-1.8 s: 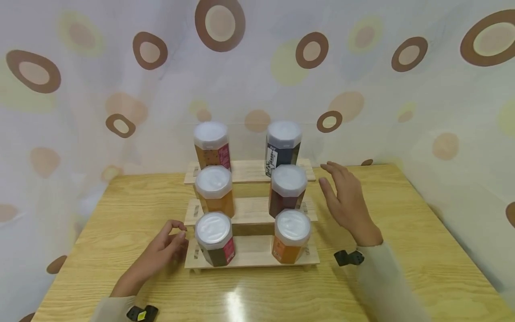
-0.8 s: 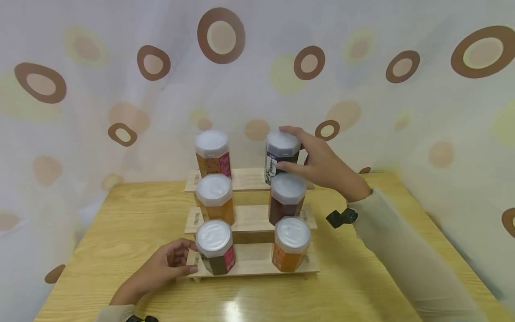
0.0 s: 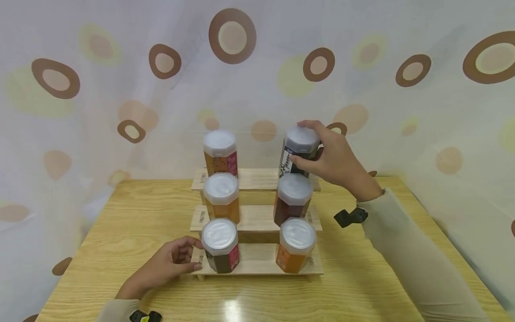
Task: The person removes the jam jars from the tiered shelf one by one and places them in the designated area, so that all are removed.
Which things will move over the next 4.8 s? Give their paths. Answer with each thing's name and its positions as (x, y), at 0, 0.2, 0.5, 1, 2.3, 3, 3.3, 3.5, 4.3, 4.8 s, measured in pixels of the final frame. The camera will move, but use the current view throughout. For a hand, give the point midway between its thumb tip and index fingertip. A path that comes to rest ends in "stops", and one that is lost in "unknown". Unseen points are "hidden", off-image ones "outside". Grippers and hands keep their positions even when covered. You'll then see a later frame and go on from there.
dark jam jar with black-and-white label: (299, 152) (304, 150) (322, 152) (359, 157) (382, 187) (374, 199) (372, 202) stops
right hand: (299, 144) (305, 142) (324, 142) (360, 147) (385, 174) (377, 188) (375, 190) stops

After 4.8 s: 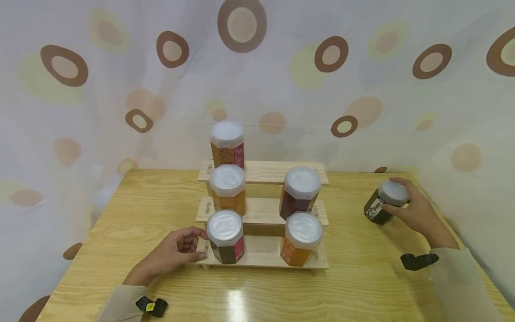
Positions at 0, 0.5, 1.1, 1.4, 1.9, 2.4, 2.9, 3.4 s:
right hand: (387, 191) (390, 180) (374, 160) (356, 153) (320, 142) (292, 139) (268, 139) (247, 142)

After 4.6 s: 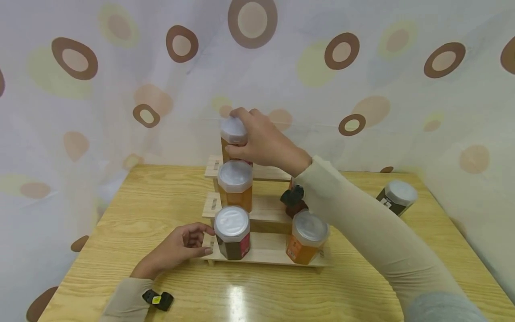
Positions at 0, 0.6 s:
amber jam jar with pink label: (235, 140) (249, 142)
right hand: (236, 133) (249, 127)

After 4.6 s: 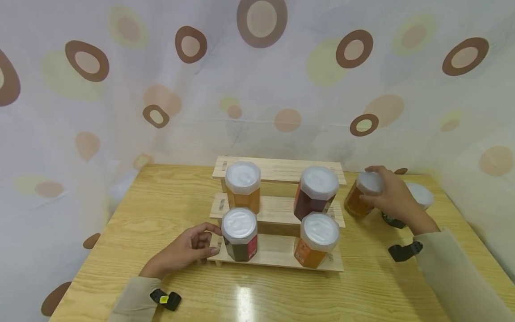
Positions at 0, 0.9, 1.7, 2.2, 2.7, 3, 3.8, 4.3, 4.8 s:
right hand: (364, 182) (367, 189) (370, 183) (364, 176) (354, 182) (347, 184) (321, 186) (315, 184) (323, 181)

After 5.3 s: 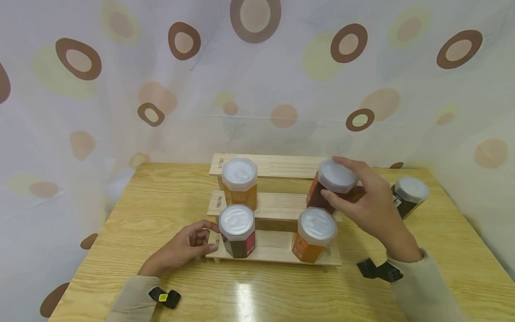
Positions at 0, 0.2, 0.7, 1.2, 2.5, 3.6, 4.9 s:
dark red jam jar: (332, 186) (339, 188) (360, 193) (391, 199) (421, 226) stops
right hand: (333, 178) (340, 178) (363, 183) (394, 189) (422, 214) (424, 210) (356, 187)

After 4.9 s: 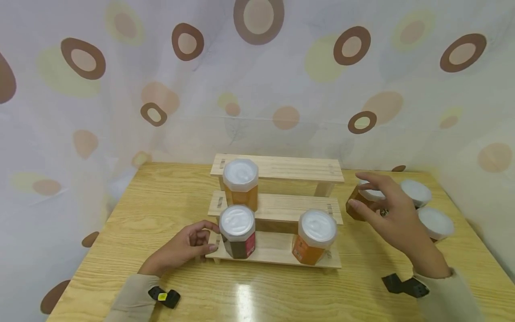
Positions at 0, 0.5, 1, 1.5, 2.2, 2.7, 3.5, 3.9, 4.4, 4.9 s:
yellow-orange jam jar: (241, 184) (241, 184) (241, 184) (241, 184) (241, 185) (241, 183) (251, 181) (263, 181) (279, 183) (301, 184)
right hand: (357, 189) (330, 183) (294, 182) (263, 182) (240, 178) (238, 178) (247, 171) (259, 169) (274, 173) (297, 172)

